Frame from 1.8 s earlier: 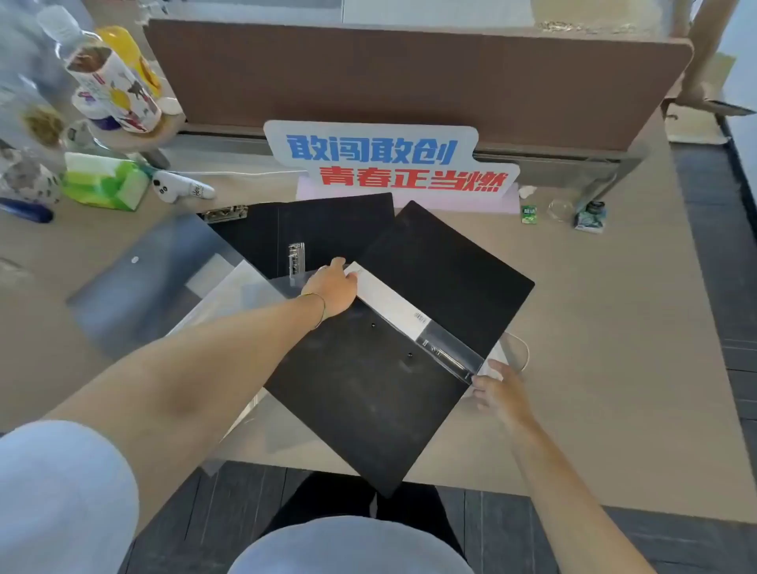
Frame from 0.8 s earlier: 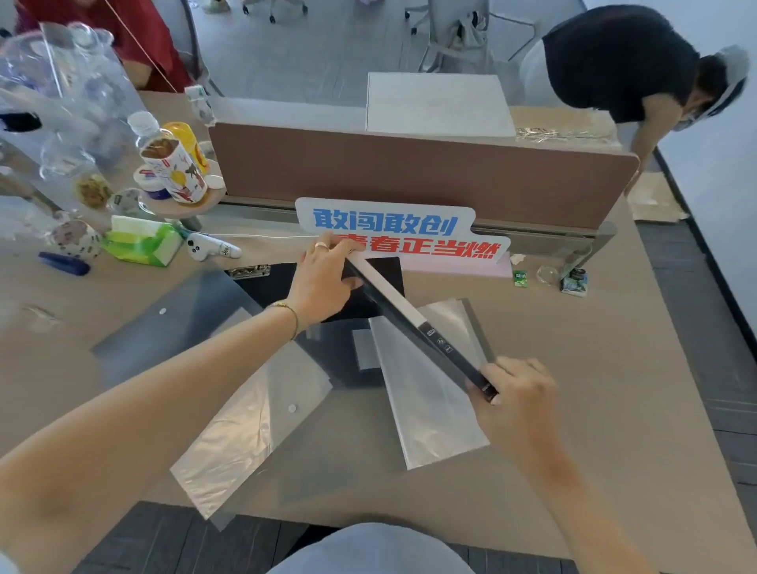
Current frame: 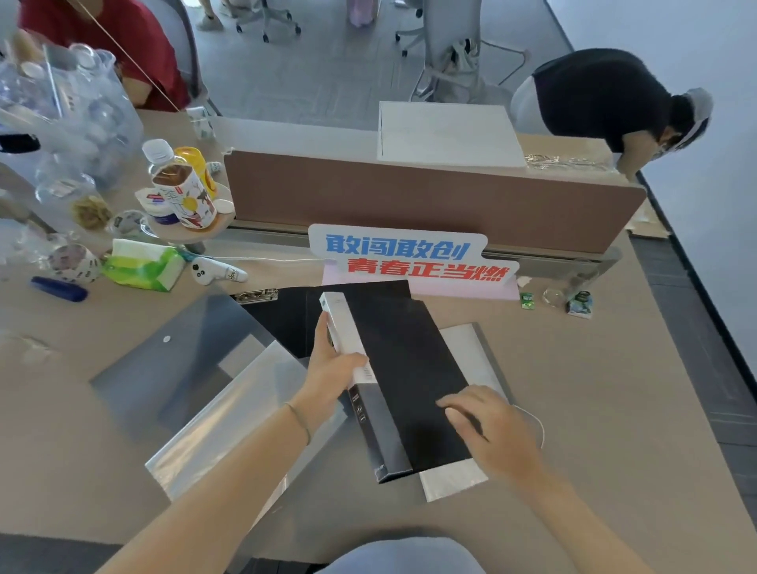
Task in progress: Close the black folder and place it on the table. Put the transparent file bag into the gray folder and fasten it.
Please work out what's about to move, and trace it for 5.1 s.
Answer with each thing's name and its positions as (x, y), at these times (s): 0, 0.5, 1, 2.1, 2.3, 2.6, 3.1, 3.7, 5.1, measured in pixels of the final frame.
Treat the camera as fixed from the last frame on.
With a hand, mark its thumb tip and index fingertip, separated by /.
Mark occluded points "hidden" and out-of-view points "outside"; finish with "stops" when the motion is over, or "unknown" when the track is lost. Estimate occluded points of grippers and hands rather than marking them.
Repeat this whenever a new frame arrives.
black folder with white spine label: (400, 385) (493, 386) (591, 390) (607, 397) (613, 399) stops
translucent gray folder with clear sleeves: (473, 373) (473, 373) (473, 373) (473, 373) (473, 373) (473, 373) (473, 373) (486, 411) (471, 414)
translucent gray folder with clear sleeves: (219, 402) (219, 402) (219, 402) (219, 402) (219, 402) (219, 402) (219, 402) (219, 402) (238, 423)
left hand: (369, 355)/(332, 312) (439, 357)/(424, 315) (537, 368)/(517, 334) (572, 404)/(554, 354) (576, 400)/(558, 355) (543, 386)/(536, 348) (441, 415)/(424, 377) (336, 463)/(316, 442) (363, 397)/(378, 396)
right hand: (450, 409)/(439, 405) (536, 392)/(533, 382) (629, 403)/(632, 398) (630, 423)/(636, 389) (628, 414)/(630, 387) (586, 386)/(586, 350) (524, 399)/(513, 364) (511, 415)/(500, 380) (498, 411)/(485, 395)

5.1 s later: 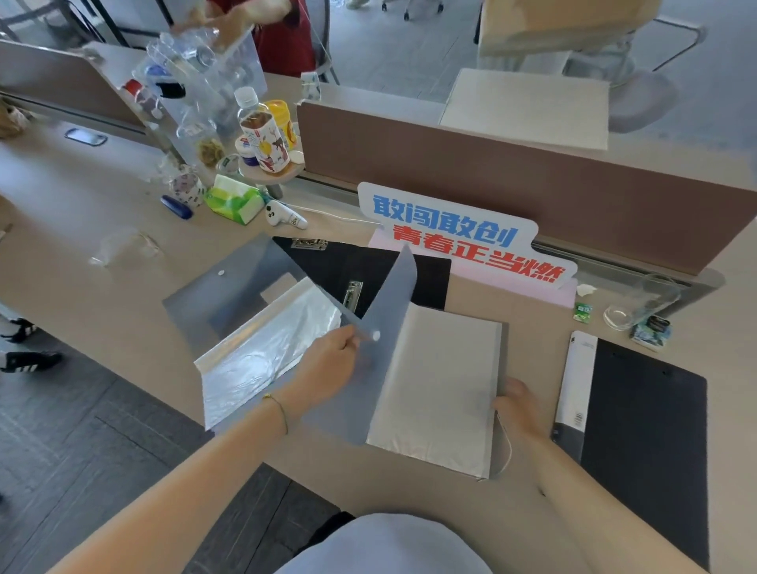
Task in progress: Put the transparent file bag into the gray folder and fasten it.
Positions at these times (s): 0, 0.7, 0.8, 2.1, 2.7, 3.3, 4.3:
translucent gray folder with clear sleeves: (426, 379) (447, 382) (444, 378) (453, 349) (504, 347) (583, 379) (637, 439)
translucent gray folder with clear sleeves: (254, 337) (313, 375) (323, 385) (328, 380) stops
left hand: (348, 341)/(365, 347) (459, 417)/(458, 404) (445, 420)/(454, 408) (364, 361)/(375, 371) (422, 363)/(438, 363) (505, 356)/(503, 357) (581, 431)/(577, 399)
right hand: (493, 407)/(486, 388) (483, 379)/(476, 393) (475, 382)/(472, 391) (488, 352)/(487, 347) (574, 339)/(564, 332) (652, 388)/(690, 356) (680, 471)/(712, 434)

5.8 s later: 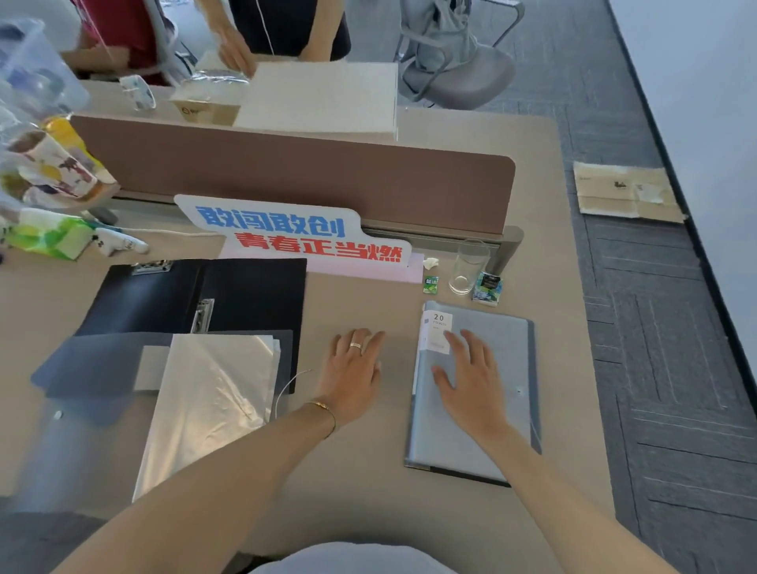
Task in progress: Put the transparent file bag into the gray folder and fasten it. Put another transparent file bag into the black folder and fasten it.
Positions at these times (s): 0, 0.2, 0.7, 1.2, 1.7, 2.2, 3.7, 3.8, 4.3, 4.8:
translucent gray folder with clear sleeves: (177, 414) (177, 414) (177, 414) (193, 423) (200, 417) (193, 420) (194, 420) (206, 419) (225, 416) (226, 417)
left hand: (373, 364)/(380, 336) (334, 368)/(339, 339) (216, 396)/(217, 370) (160, 440)/(165, 411) (170, 434)/(179, 407) (40, 446)/(51, 424) (224, 402)/(211, 380) (248, 410)/(231, 385) (184, 416)/(180, 391) (176, 403)/(171, 404)
right hand: (439, 367)/(452, 337) (391, 364)/(400, 327) (287, 392)/(286, 353) (265, 411)/(287, 383) (263, 396)/(260, 394) (262, 404)/(281, 379) (307, 422)/(310, 399) (315, 415)/(314, 391) (285, 446)/(282, 411) (290, 442)/(296, 403)

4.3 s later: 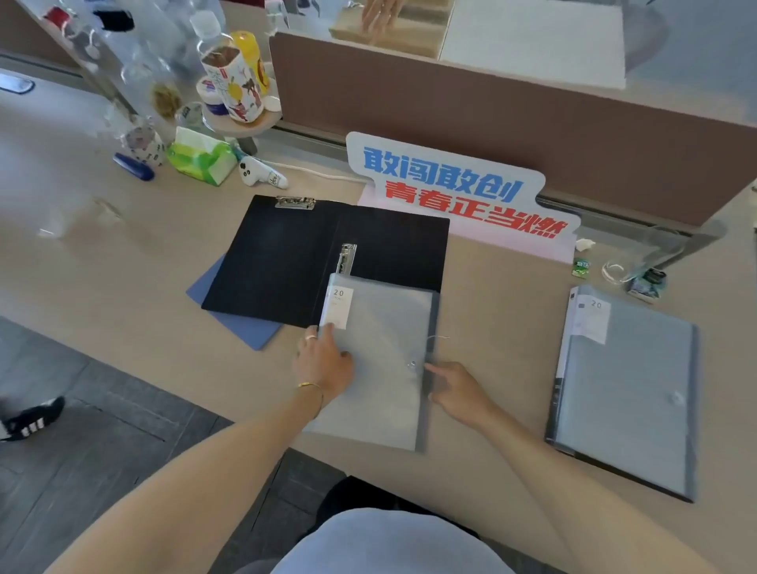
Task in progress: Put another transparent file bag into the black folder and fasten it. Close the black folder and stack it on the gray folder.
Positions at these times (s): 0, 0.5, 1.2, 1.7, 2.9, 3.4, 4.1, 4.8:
translucent gray folder with clear sleeves: (373, 361) (374, 362) (392, 348) (462, 336) (626, 391) stops
left hand: (340, 353)/(332, 329) (334, 339)/(328, 339) (344, 347)/(345, 329) (403, 330)/(404, 314) (572, 357)/(573, 346) (574, 366)/(585, 372) (529, 332)/(539, 300) (328, 293)/(326, 268)
right hand: (434, 401)/(425, 367) (435, 399)/(435, 361) (453, 376)/(457, 354) (517, 357)/(521, 354) (670, 417)/(694, 402) (668, 418)/(695, 392) (615, 369)/(612, 328) (422, 312)/(416, 278)

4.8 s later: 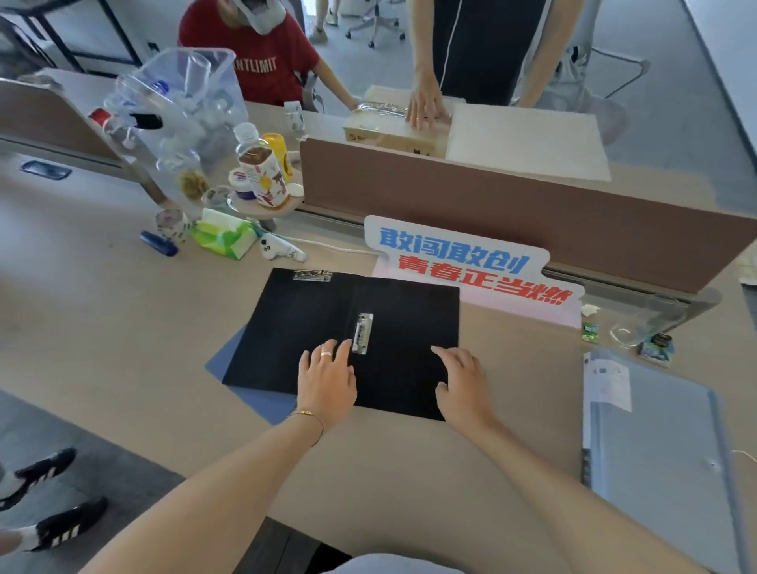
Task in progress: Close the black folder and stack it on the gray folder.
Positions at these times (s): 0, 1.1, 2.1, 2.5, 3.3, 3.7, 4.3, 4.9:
black folder with metal clips: (349, 341) (350, 349) (403, 380) (402, 385) (406, 383) (410, 383) (450, 379) (621, 432)
left hand: (351, 365)/(347, 340) (231, 345)/(238, 341) (407, 347)/(392, 348) (437, 383)/(412, 359) (371, 357)/(366, 350) (373, 354)/(370, 351) (409, 343)/(406, 333) (549, 384)/(543, 377)
right hand: (444, 383)/(436, 349) (394, 422)/(381, 387) (452, 422)/(452, 397) (463, 402)/(465, 384) (461, 431)/(454, 400) (460, 435)/(460, 398) (501, 398)/(516, 390) (676, 443)/(689, 423)

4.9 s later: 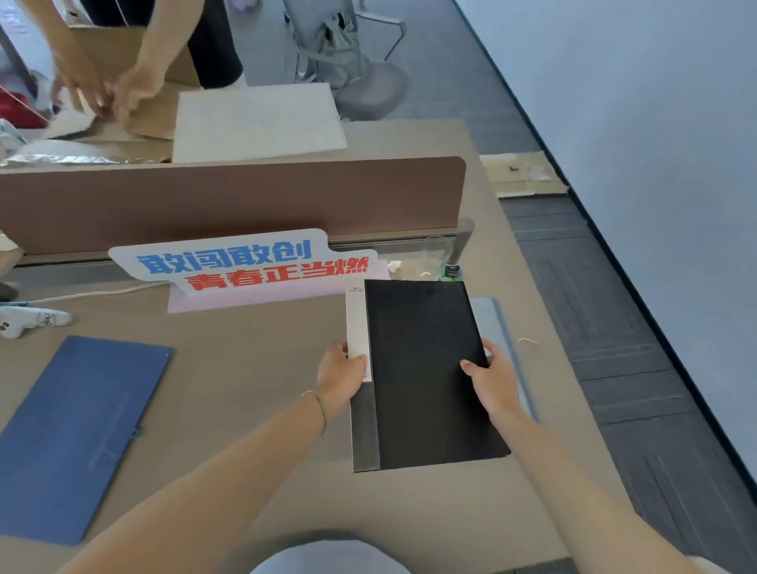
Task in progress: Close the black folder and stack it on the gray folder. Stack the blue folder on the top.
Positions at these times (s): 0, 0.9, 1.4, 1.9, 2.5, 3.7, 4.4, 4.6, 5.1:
black folder with metal clips: (423, 374) (475, 374) (475, 363) (475, 363) (475, 363) hidden hidden hidden hidden
blue clipboard folder: (73, 432) (73, 432) (73, 432) (73, 432) (73, 432) (110, 416) (79, 417) (61, 398) (96, 376)
left hand: (360, 356)/(357, 351) (429, 364)/(430, 370) (409, 351)/(410, 338) (336, 357)/(339, 321) (110, 421)/(106, 385) (119, 468)/(102, 426) (25, 457)/(31, 420) outside outside
right hand: (466, 363)/(471, 341) (511, 369)/(523, 355) (496, 362)/(507, 336) (396, 343)/(390, 305) (203, 380)/(180, 343) (124, 424)/(118, 418) (110, 421)/(103, 408) (131, 404)/(122, 393) (133, 394)/(126, 400)

